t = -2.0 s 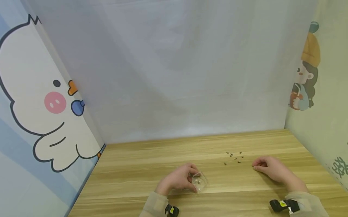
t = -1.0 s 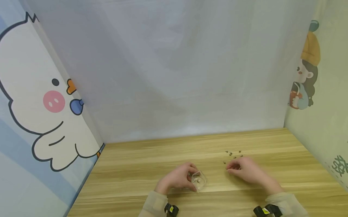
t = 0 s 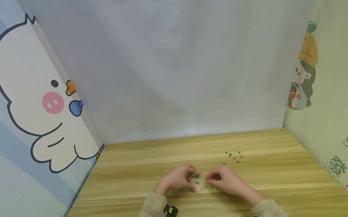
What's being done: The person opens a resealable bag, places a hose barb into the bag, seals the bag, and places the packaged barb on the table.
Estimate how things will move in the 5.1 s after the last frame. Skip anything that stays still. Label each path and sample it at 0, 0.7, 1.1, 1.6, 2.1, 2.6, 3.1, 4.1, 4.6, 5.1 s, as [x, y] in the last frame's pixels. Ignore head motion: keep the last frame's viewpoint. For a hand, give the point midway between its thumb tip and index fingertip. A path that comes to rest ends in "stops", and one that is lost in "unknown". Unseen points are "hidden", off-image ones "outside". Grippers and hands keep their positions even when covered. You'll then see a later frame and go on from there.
right hand: [203, 177] [202, 178] [201, 178] [201, 178] [200, 177] [199, 176] [198, 176] [214, 166] [228, 159] [232, 159]

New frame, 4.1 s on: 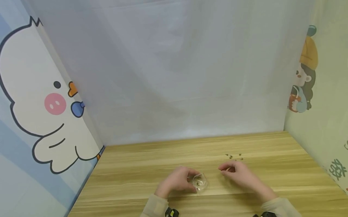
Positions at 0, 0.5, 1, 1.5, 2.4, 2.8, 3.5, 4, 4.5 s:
right hand: [215, 168] [229, 161] [233, 161] [232, 161] stops

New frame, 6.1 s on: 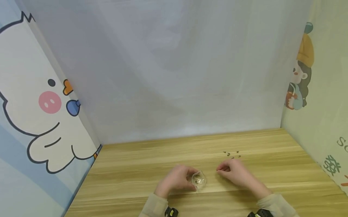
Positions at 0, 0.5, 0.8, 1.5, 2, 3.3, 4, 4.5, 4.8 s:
small brass hose barb: [216, 171] [214, 173] [212, 173] [205, 178] [199, 178] [199, 183] stops
right hand: [212, 168] [210, 170] [208, 171] [201, 175] [196, 176] [199, 173] [209, 167] [220, 160] [223, 160]

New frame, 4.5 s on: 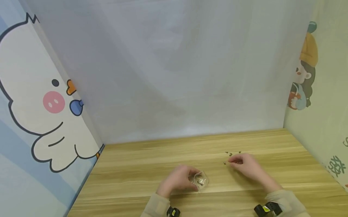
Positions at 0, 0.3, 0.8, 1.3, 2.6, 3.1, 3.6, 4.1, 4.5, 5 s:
small brass hose barb: [242, 156] [242, 156] [242, 156] [242, 156] [241, 157] [241, 157] [241, 158] [240, 158] [237, 159] [226, 165]
right hand: [223, 160] [226, 160] [231, 157] [235, 153] [235, 155] [235, 155] [235, 155] [235, 155] [231, 157] [221, 162]

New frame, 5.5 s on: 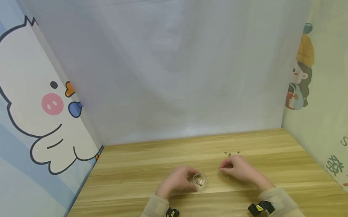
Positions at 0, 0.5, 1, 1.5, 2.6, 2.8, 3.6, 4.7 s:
small brass hose barb: [219, 169] [212, 173] [206, 177] [203, 177] hidden hidden hidden hidden
right hand: [214, 166] [209, 170] [203, 176] [200, 175] [202, 175] [202, 175] [218, 161] [220, 161]

